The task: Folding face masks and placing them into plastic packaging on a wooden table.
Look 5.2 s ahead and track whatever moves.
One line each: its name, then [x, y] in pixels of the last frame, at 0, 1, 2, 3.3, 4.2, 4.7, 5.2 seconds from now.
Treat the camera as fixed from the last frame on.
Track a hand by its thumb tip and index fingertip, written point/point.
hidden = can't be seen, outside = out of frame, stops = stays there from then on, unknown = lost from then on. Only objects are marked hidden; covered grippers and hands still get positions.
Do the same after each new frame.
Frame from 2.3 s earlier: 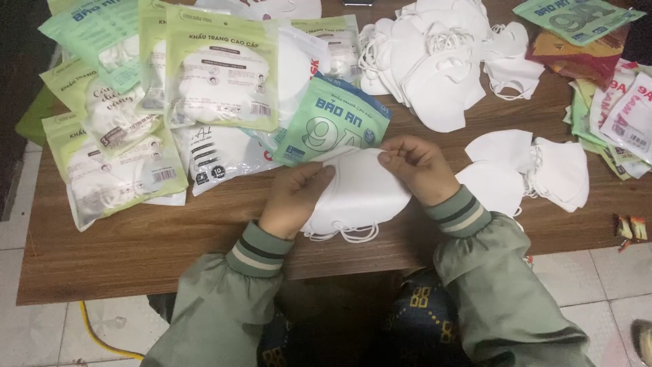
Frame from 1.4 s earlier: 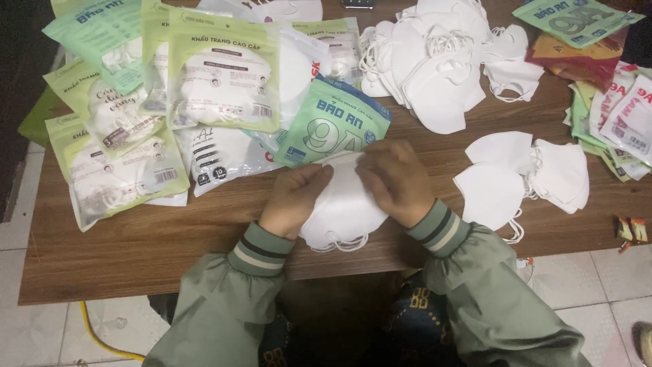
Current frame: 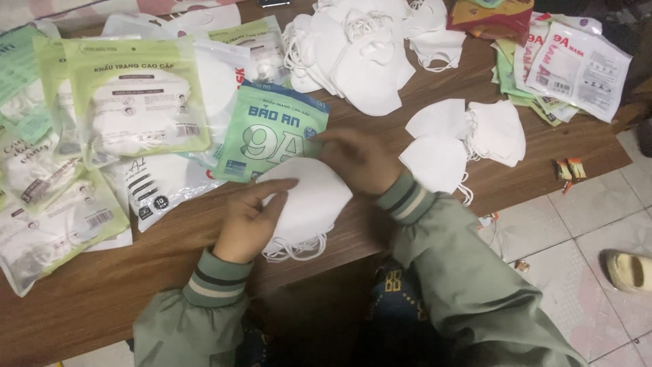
stack of white face masks: [304, 202] [282, 190] [284, 188] [289, 193] [282, 190] [276, 187] [257, 175]
white folded face mask: [434, 163] [389, 159] [374, 157] [307, 204] hidden hidden hidden
white folded face mask: [369, 84] [369, 84] [369, 84] [369, 84] [369, 84] [353, 114] [336, 165]
left hand: [287, 193]/[297, 183] [276, 182]/[281, 174] [268, 178]/[274, 178] [280, 179]/[287, 181] [266, 176]/[270, 174] [261, 177]/[266, 174] [239, 167]/[245, 161]
right hand: [319, 149]/[315, 130] [405, 134]/[404, 122] [382, 138]/[386, 117] [324, 166]/[317, 164] [369, 130]/[368, 111] [378, 123]/[362, 111] [372, 121]/[371, 113]

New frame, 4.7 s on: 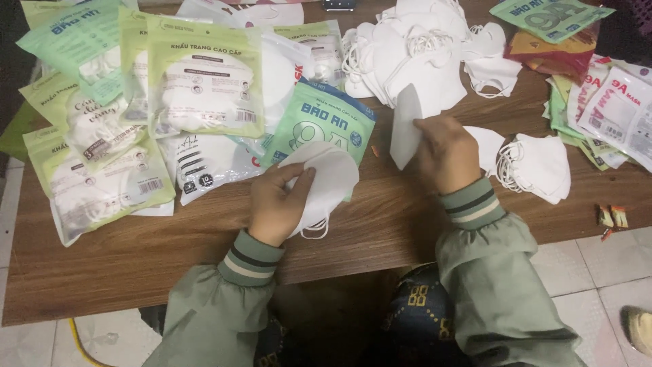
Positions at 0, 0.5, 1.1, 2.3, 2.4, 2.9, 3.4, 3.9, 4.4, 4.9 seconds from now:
stack of white face masks: [322, 183] [308, 169] [325, 188] [320, 175] [317, 174] [314, 174] [311, 167] [325, 184] [321, 187] [350, 212]
white folded face mask: [405, 125] [385, 172] [341, 198] hidden hidden hidden hidden hidden hidden hidden
white folded face mask: hidden [424, 88] [424, 88] [431, 81] [430, 82] [406, 115] [390, 185] [343, 196] hidden hidden
left hand: [311, 171]/[313, 170] [294, 158]/[298, 154] [322, 172]/[322, 172] [306, 166]/[310, 165] [304, 163]/[307, 162] [300, 162]/[303, 159] [298, 161]/[303, 155] [322, 167]/[324, 167] [296, 162]/[300, 161] [314, 164]/[333, 163]
right hand: [428, 138]/[416, 124] [430, 135]/[430, 127] [360, 164]/[355, 163] [425, 113]/[429, 76] [426, 109]/[425, 74] [417, 125]/[414, 120] [418, 138]/[415, 135] [363, 160]/[359, 158] [354, 192]/[342, 162] [360, 206]/[357, 186]

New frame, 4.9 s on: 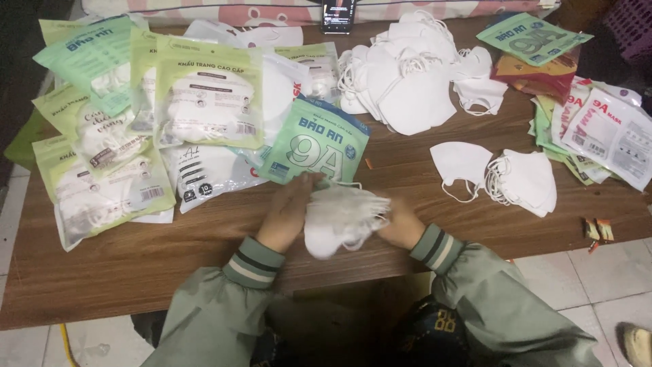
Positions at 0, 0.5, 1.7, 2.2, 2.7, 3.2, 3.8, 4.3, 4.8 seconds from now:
stack of white face masks: [341, 219] [339, 216] [319, 202] [298, 204] [295, 208] [304, 205] [300, 208] stops
left hand: [306, 172]/[325, 172] [302, 172]/[328, 176] [288, 165]/[298, 185] [267, 145]/[291, 152] [260, 144]/[286, 152] [281, 136]/[302, 154] [272, 142]/[297, 153] [277, 148]/[296, 157] [276, 151]/[295, 160]
right hand: [352, 214]/[349, 195] [348, 225]/[345, 206] [319, 204]/[314, 188] [310, 198]/[296, 183] [314, 187]/[295, 171] [319, 208]/[308, 167] [313, 209]/[307, 155] [319, 209]/[308, 189] [320, 198]/[305, 179]

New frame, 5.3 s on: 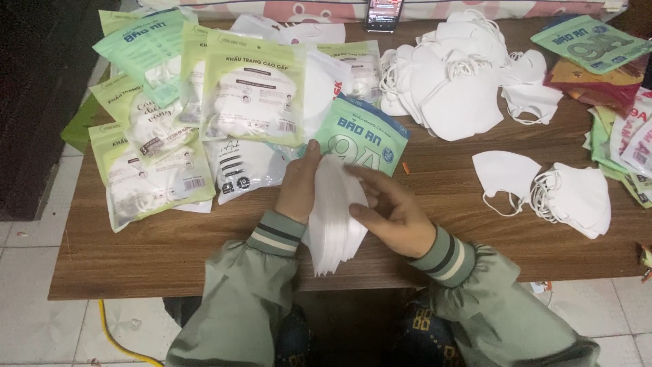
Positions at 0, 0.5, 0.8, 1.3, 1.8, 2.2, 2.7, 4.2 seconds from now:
right hand: [351, 210]/[347, 169] [353, 209]/[342, 191] [357, 205]/[345, 187] [349, 214]/[341, 183] [358, 203]/[343, 187] [351, 215]/[340, 190] [356, 206]/[339, 193] [352, 208]/[342, 188]

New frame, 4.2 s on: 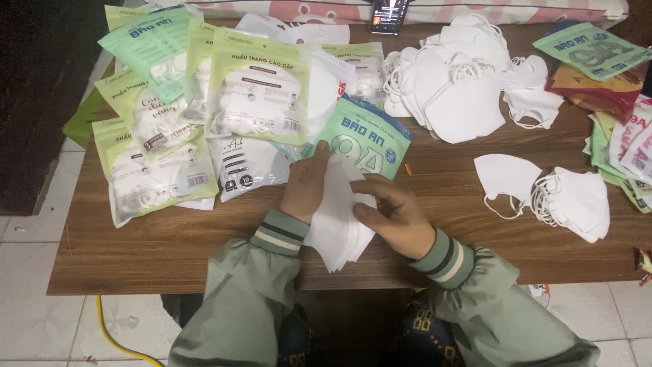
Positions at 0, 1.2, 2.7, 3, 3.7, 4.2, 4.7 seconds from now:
stack of white face masks: [337, 213] [339, 213] [338, 212] [338, 211] [338, 210] [338, 211] [346, 226]
left hand: [320, 150]/[341, 168] [321, 149]/[339, 167] [318, 148]/[337, 165] [320, 146]/[340, 165] [321, 145]/[340, 166] [324, 146]/[335, 167] [357, 168]/[351, 187]
right hand: [356, 208]/[346, 187] [365, 193]/[347, 173] [356, 207]/[346, 179] [358, 203]/[350, 167] [358, 203]/[352, 158] [353, 206]/[345, 171] [346, 210]/[346, 170]

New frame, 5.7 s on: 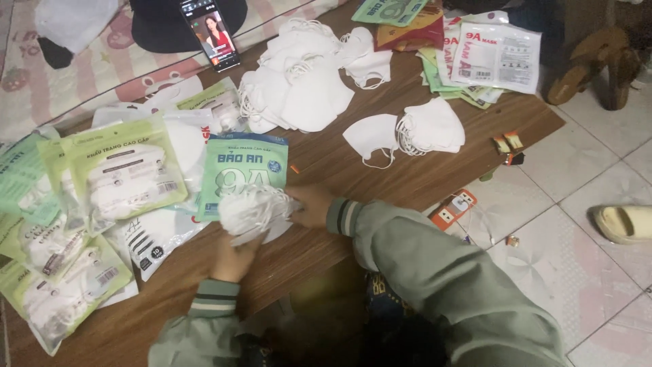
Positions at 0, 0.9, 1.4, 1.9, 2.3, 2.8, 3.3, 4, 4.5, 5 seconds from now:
stack of white face masks: [255, 212] [263, 256] [245, 263] [252, 261] [250, 260] [194, 280] [314, 175] [334, 192] stops
white 9A MASK plastic bag: [496, 57] [496, 57] [492, 66] [502, 67] [452, 79] [293, 239] [315, 258] [285, 282] [177, 289] [211, 262]
left hand: [274, 234]/[263, 222] [277, 285]/[283, 286] [255, 282]/[264, 286] [263, 282]/[270, 271] [263, 279]/[261, 259] [230, 297]/[230, 283] [292, 285]/[267, 261] [313, 322]/[296, 276] [185, 320]/[167, 306] [228, 290]/[213, 273]
right hand: [282, 216]/[273, 195] [311, 203]/[295, 201] [519, 84]/[528, 82] [542, 95]/[550, 92] [396, 90]/[391, 78] [225, 275]/[217, 263] [313, 164]/[323, 156] [338, 182]/[348, 169] [340, 180]/[344, 171] [338, 180]/[349, 168]

